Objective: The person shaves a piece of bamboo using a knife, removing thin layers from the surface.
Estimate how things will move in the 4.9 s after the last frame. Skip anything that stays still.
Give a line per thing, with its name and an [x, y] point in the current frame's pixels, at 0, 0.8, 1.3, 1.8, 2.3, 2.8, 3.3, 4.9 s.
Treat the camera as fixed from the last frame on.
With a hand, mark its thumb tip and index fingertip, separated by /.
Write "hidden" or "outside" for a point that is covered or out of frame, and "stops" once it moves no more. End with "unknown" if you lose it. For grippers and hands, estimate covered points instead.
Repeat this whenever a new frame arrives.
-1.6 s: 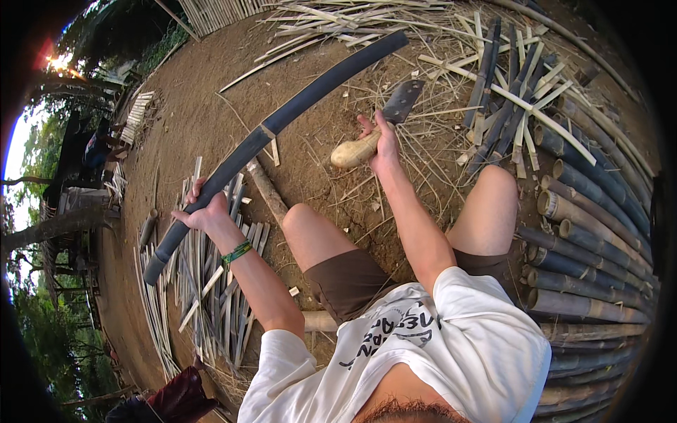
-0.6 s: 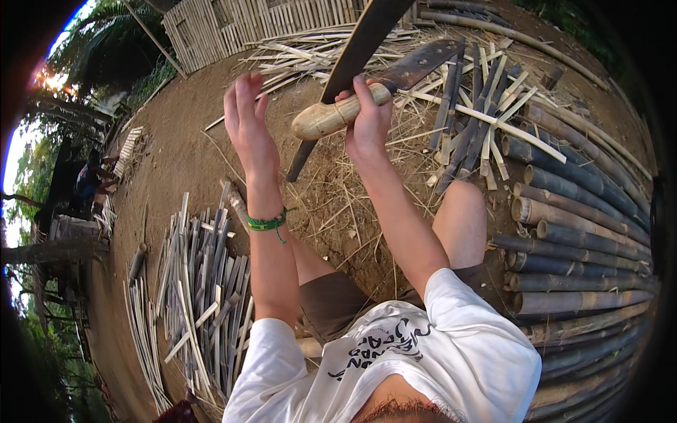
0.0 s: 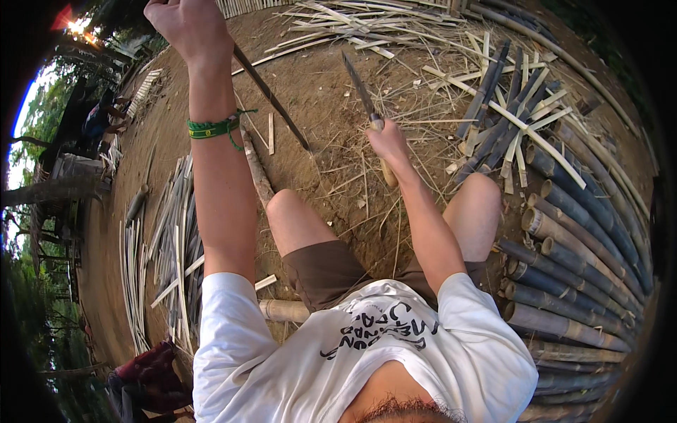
knife with wooden handle: [373, 116] [306, 114] [298, 135] [308, 139] [326, 149] [342, 156] [326, 157] [339, 160]
long dark bamboo slat: [249, 69] [238, 66] [214, 90] [215, 106] [213, 112] [203, 116] [213, 125] [223, 136]
left hand: outside outside [90, 61]/[104, 47] [81, 82]/[99, 66] [84, 86]/[91, 82] [65, 109]/[80, 101] [53, 130]/[65, 138] [61, 167]/[63, 177]
right hand: [370, 130]/[377, 129] [310, 135]/[311, 141] [298, 149]/[310, 157] [312, 149]/[322, 156] [327, 158]/[334, 170] [340, 155]/[345, 169] [327, 166]/[333, 170] [343, 165]/[351, 175]

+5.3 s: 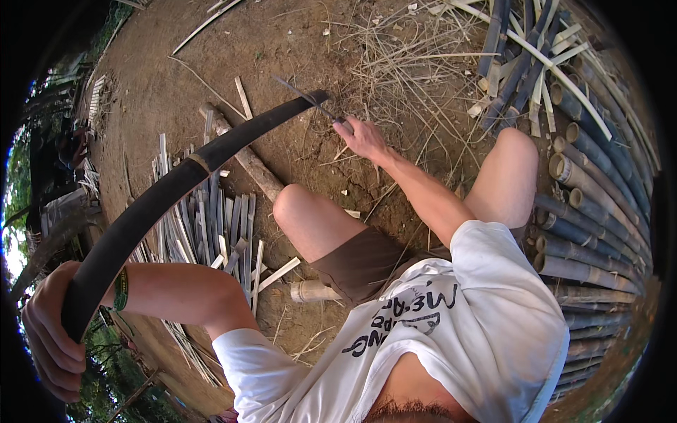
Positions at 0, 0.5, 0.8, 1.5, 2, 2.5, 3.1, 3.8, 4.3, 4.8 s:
knife with wooden handle: [331, 116] [351, 114] [348, 110] [333, 122] [365, 100] [348, 111] [327, 118] [261, 144] [285, 143] [354, 107]
long dark bamboo slat: [185, 176] [196, 171] [211, 184] [247, 212] [246, 205] [161, 188] [146, 144] [157, 122] [179, 132] [195, 118]
left hand: [65, 381]/[72, 388] [71, 388]/[87, 393] [104, 407]/[108, 404] [156, 419]/[157, 422] outside unknown
right hand: [340, 128]/[350, 132] [353, 128]/[363, 131] [354, 120]/[366, 125] [353, 134]/[366, 142] [372, 105]/[387, 107] [353, 117]/[364, 138] [342, 140]/[354, 159] [284, 187]/[302, 163] [299, 189]/[318, 170] [354, 121]/[365, 129]

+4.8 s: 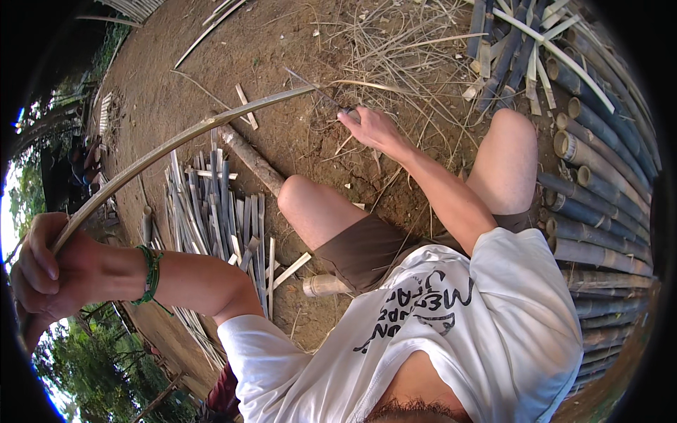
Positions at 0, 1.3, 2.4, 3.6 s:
knife with wooden handle: [336, 105] [369, 132] [312, 125] [321, 127]
long dark bamboo slat: [185, 135] [178, 145] [171, 149] [175, 162]
right hand: [337, 118]/[351, 124] [366, 138]/[365, 145] [330, 143]/[335, 143] [341, 140]/[350, 145]

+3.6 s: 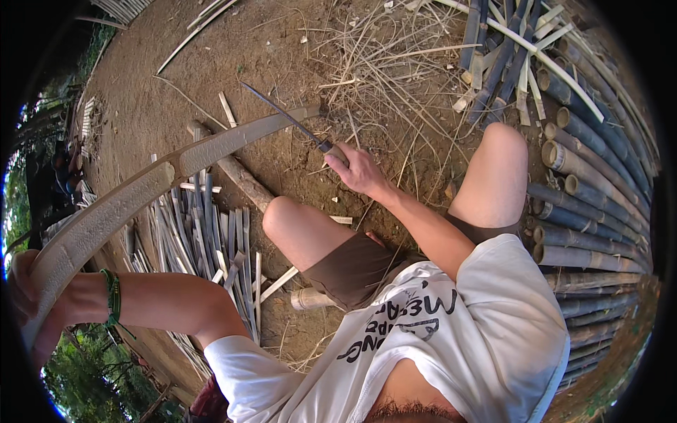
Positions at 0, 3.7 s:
knife with wooden handle: [312, 137] [344, 140]
right hand: [333, 151]/[341, 156] [342, 145]/[357, 155]

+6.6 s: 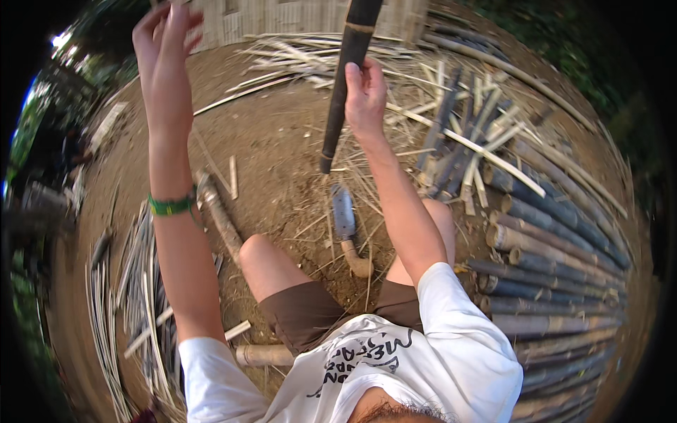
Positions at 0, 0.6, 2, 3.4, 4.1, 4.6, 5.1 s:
long dark bamboo slat: [352, 48] [395, 80] [169, 263] stops
dark bamboo slat with pale inner face: [441, 114] [441, 114] [441, 114] [441, 114] [435, 118] [442, 109] [396, 90]
left hand: [179, 16]/[188, 11] [391, 164]/[376, 164] [164, 340]/[144, 336] [281, 204]/[275, 184] [297, 232]/[280, 205] [359, 230]/[343, 197] [350, 153]/[338, 136]
right hand: [350, 66]/[349, 64] [475, 86]/[467, 83] [463, 191]/[464, 191] [439, 174]/[444, 173] [410, 160]/[418, 165] [416, 126]/[418, 129] [388, 85]/[387, 95]

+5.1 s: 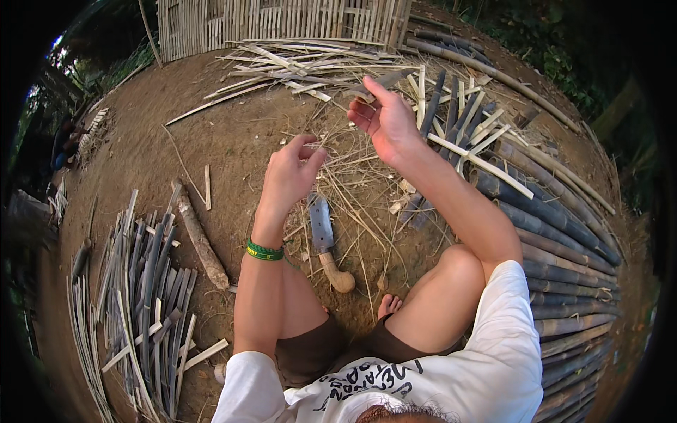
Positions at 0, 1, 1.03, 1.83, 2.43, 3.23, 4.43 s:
knife with wooden handle: [324, 245] [324, 245] [324, 245] [323, 240] [329, 244] [367, 169] [380, 218]
dark bamboo slat with pale inner face: [379, 87] [218, 140] [220, 136] [204, 150] [203, 150] [216, 175] [183, 166]
left hand: [326, 156]/[313, 138] [221, 140]/[216, 141] [217, 139]/[214, 141] [197, 155]/[192, 156] [182, 155]/[178, 156] [206, 186]/[207, 175] [150, 180]/[147, 186]
right hand: [367, 78]/[367, 90] [318, 181]/[329, 182] [328, 187]/[339, 185] [330, 264]/[337, 249] [343, 278]/[347, 269] [365, 196]/[367, 185] [404, 237]/[404, 226]

